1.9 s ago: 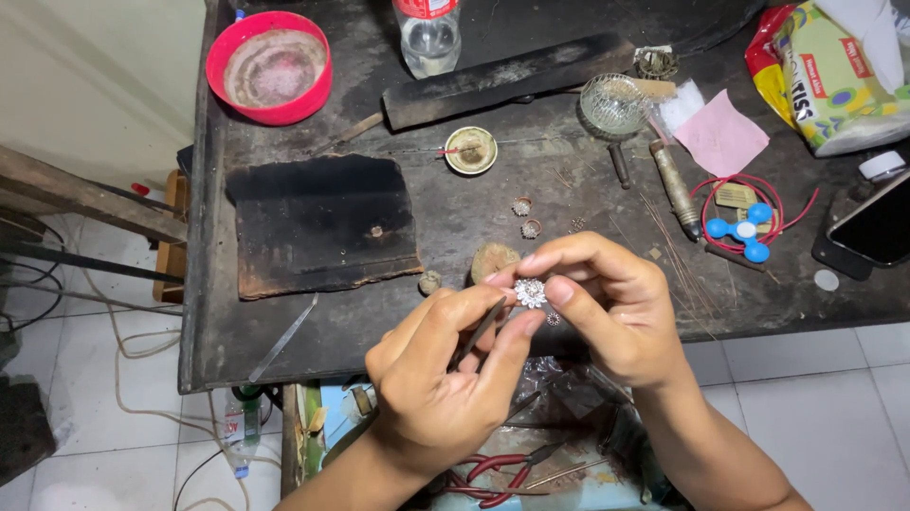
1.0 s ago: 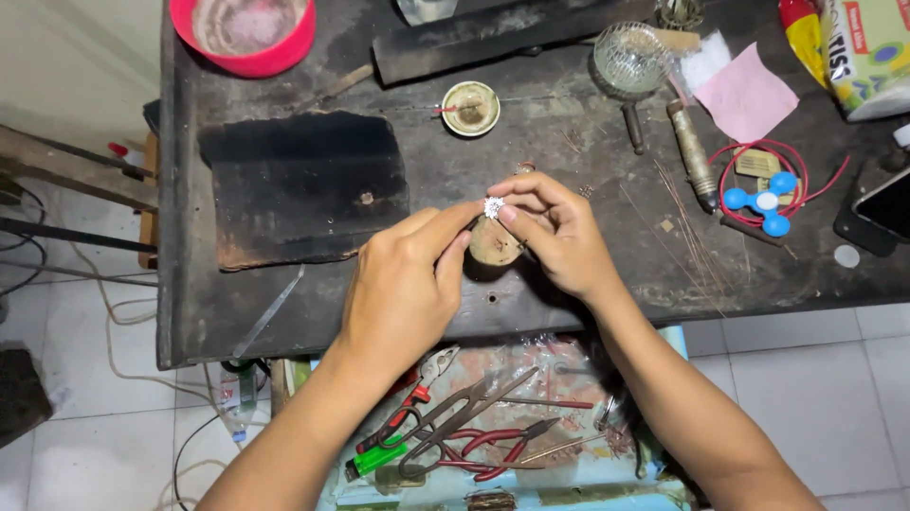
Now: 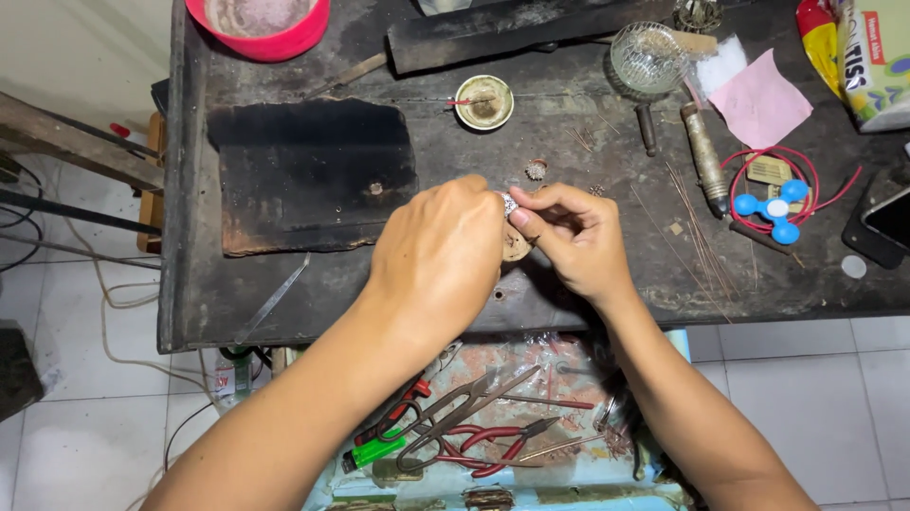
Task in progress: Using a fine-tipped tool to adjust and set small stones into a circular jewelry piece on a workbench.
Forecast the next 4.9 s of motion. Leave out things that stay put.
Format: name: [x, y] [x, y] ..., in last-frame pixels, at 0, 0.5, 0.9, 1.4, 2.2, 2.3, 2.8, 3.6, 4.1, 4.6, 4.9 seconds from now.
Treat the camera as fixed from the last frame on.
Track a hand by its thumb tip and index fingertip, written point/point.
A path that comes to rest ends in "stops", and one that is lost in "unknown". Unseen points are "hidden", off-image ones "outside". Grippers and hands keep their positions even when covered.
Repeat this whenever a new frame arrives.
left hand: [478, 226]/[472, 226] [472, 217]/[463, 244] [473, 219]/[493, 204] [470, 233]/[489, 220] [477, 227]/[478, 235] [480, 226]/[476, 238] [470, 215]/[466, 238] [470, 222]/[486, 222] stops
right hand: [516, 213]/[521, 203] [508, 216]/[520, 192] [492, 212]/[508, 187] [497, 223]/[503, 195] [499, 219]/[508, 209] stops

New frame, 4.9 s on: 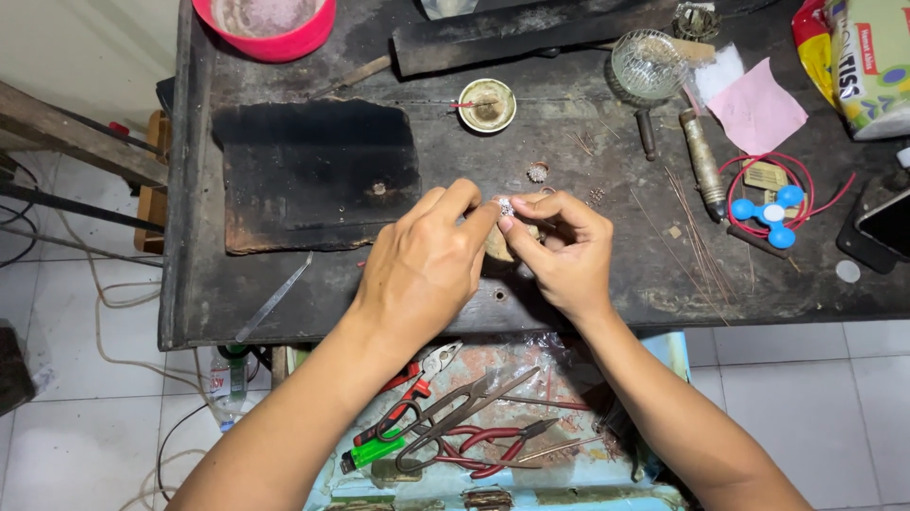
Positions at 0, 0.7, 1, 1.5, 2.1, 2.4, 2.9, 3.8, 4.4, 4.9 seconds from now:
left hand: [479, 226]/[495, 217] [417, 257]/[435, 250] [405, 270]/[427, 260] [401, 288]/[433, 265] [480, 233]/[502, 215] [482, 231]/[505, 215] [482, 232]/[504, 215] [489, 232]/[501, 218] [493, 232]/[499, 218] [468, 214]/[491, 202]
right hand: [502, 219]/[516, 212] [504, 220]/[519, 210] [506, 221]/[521, 210] [506, 220]/[520, 209] [501, 220]/[513, 210] [498, 219]/[510, 211] [500, 219]/[512, 211] [504, 221]/[516, 210] [506, 218]/[518, 211] [508, 211]/[505, 190]

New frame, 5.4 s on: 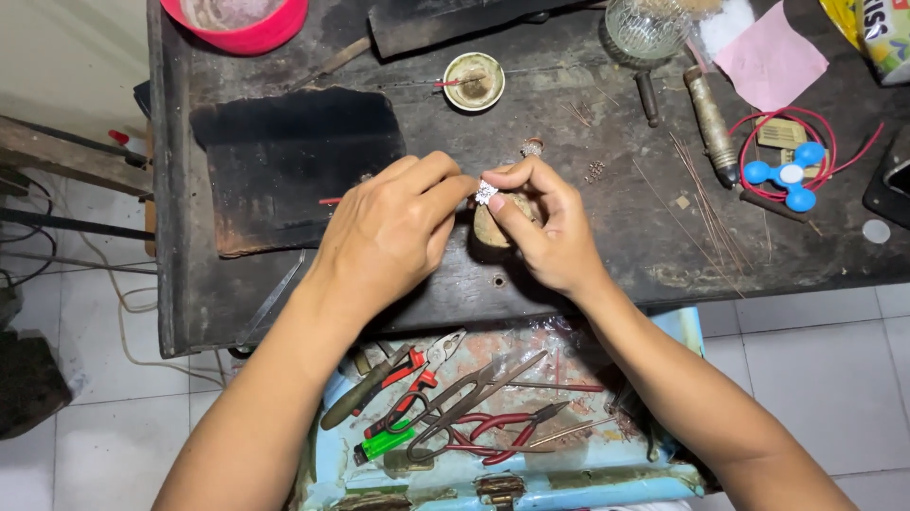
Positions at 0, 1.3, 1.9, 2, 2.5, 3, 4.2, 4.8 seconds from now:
silver flower-shaped jewelry piece with stones: [485, 192] [484, 195] [484, 196] [484, 196] [483, 196] [486, 191] [584, 311] [585, 317]
thin metal tool with red end: [333, 202] [328, 169] [330, 163] [330, 161] [332, 158] [324, 163] hidden hidden
left hand: [454, 197]/[469, 198] [447, 187]/[453, 206] [433, 198]/[457, 207] [433, 198]/[457, 206] [437, 197]/[456, 204] [442, 191]/[455, 198] [604, 368]/[546, 314] [597, 351]/[543, 323]
right hand: [492, 198]/[492, 183] [488, 202]/[499, 202] [487, 202]/[498, 204] [488, 201]/[499, 203] [489, 201]/[498, 203] [494, 199]/[500, 195] [621, 311]/[583, 284] [625, 318]/[562, 271]

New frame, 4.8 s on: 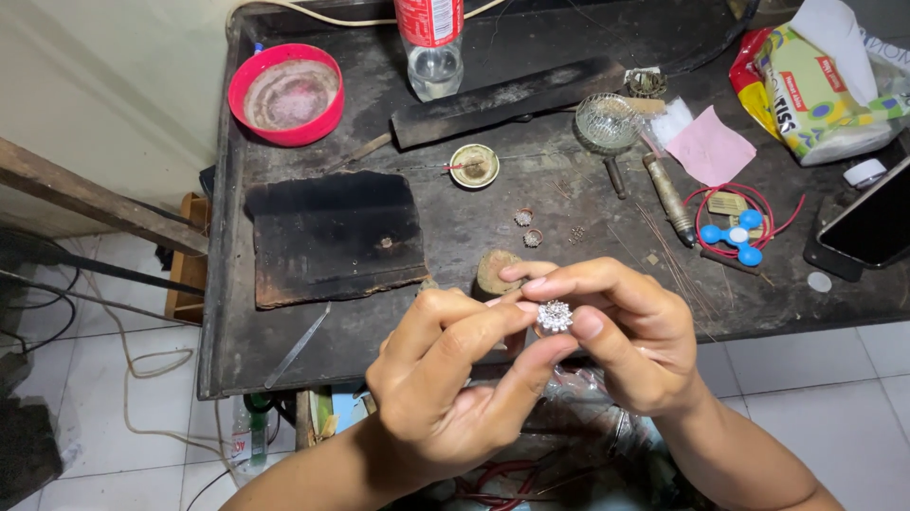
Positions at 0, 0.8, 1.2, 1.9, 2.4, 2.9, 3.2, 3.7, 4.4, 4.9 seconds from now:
silver flower-shaped jewelry piece with stones: [555, 317] [497, 246] [491, 251] stops
left hand: [562, 337]/[523, 313] [462, 281]/[470, 242] [471, 276]/[482, 245] [466, 264]/[486, 250] [460, 255]/[485, 261] [450, 261]/[480, 273] [453, 256]/[481, 266] [458, 253]/[480, 263] [465, 262]/[482, 247] [478, 276]/[486, 258]
right hand: [583, 318]/[540, 291] [493, 251]/[497, 231] [496, 258]/[496, 237] [503, 250]/[512, 252] stops

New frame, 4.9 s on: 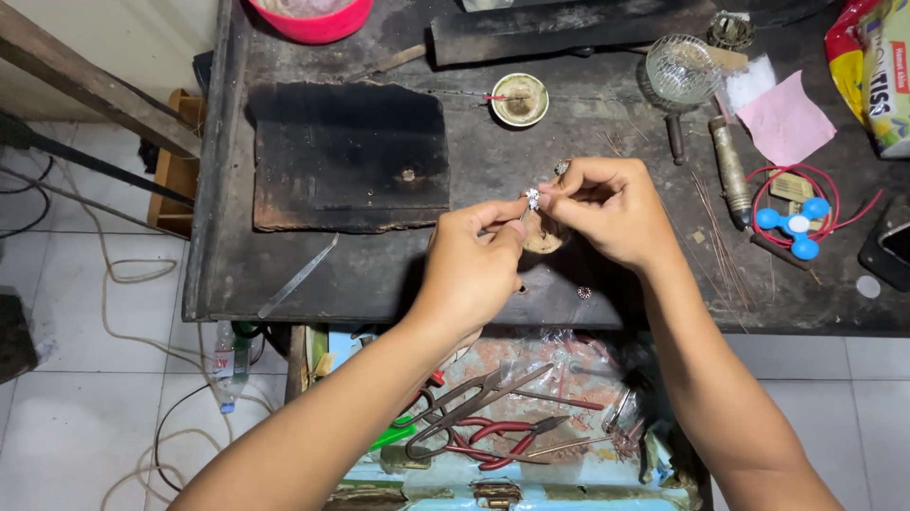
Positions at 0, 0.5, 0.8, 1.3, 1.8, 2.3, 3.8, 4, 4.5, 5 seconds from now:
silver flower-shaped jewelry piece with stones: [532, 199] [531, 198] [532, 199] [531, 200] [532, 199] [533, 199] [542, 194] [573, 210] [641, 269] [638, 264]
thin metal tool with red end: [492, 229] [490, 229] hidden hidden hidden hidden hidden [518, 222] [580, 275] [579, 274]
left hand: [521, 226]/[530, 207] [519, 224]/[527, 208] [518, 227]/[526, 208] [518, 221]/[528, 205] [519, 223]/[529, 207] [521, 225]/[532, 210] [512, 216]/[517, 190] [570, 226]/[560, 193] [640, 290]/[642, 250] [630, 282]/[643, 238]
right hand: [546, 200]/[561, 206] [544, 199]/[557, 206] [545, 202]/[556, 208] [546, 202]/[555, 211] [546, 200]/[558, 208] [548, 203]/[559, 210] [556, 194]/[561, 194] [586, 211]/[592, 211] [647, 282]/[656, 258] [637, 276]/[643, 244]

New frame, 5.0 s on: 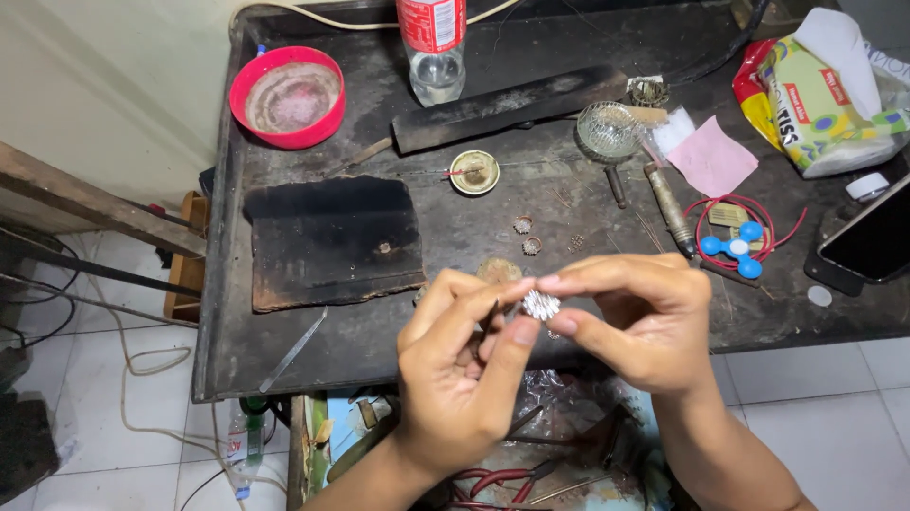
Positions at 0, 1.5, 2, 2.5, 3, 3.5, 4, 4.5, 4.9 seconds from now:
silver flower-shaped jewelry piece with stones: [540, 304] [491, 257] [491, 259] [491, 259] [494, 253] [541, 309] [548, 323] [535, 321] [538, 323]
thin metal tool with red end: [488, 318] [371, 297] hidden hidden hidden hidden hidden hidden hidden
left hand: [528, 320]/[531, 284] [463, 262]/[482, 258] [476, 262]/[475, 265] [477, 263]/[480, 261] [479, 264]/[483, 246] [549, 328]/[526, 314] [566, 350]/[530, 331] [544, 342]/[502, 317] [551, 341]/[520, 333]
right hand: [549, 313]/[551, 287] [500, 261]/[495, 243] [495, 260]/[493, 245] [495, 259]/[493, 244] [504, 253]/[495, 237] [559, 301]/[543, 290] [570, 329]/[541, 303] [558, 318]/[530, 309] [562, 311]/[522, 306]

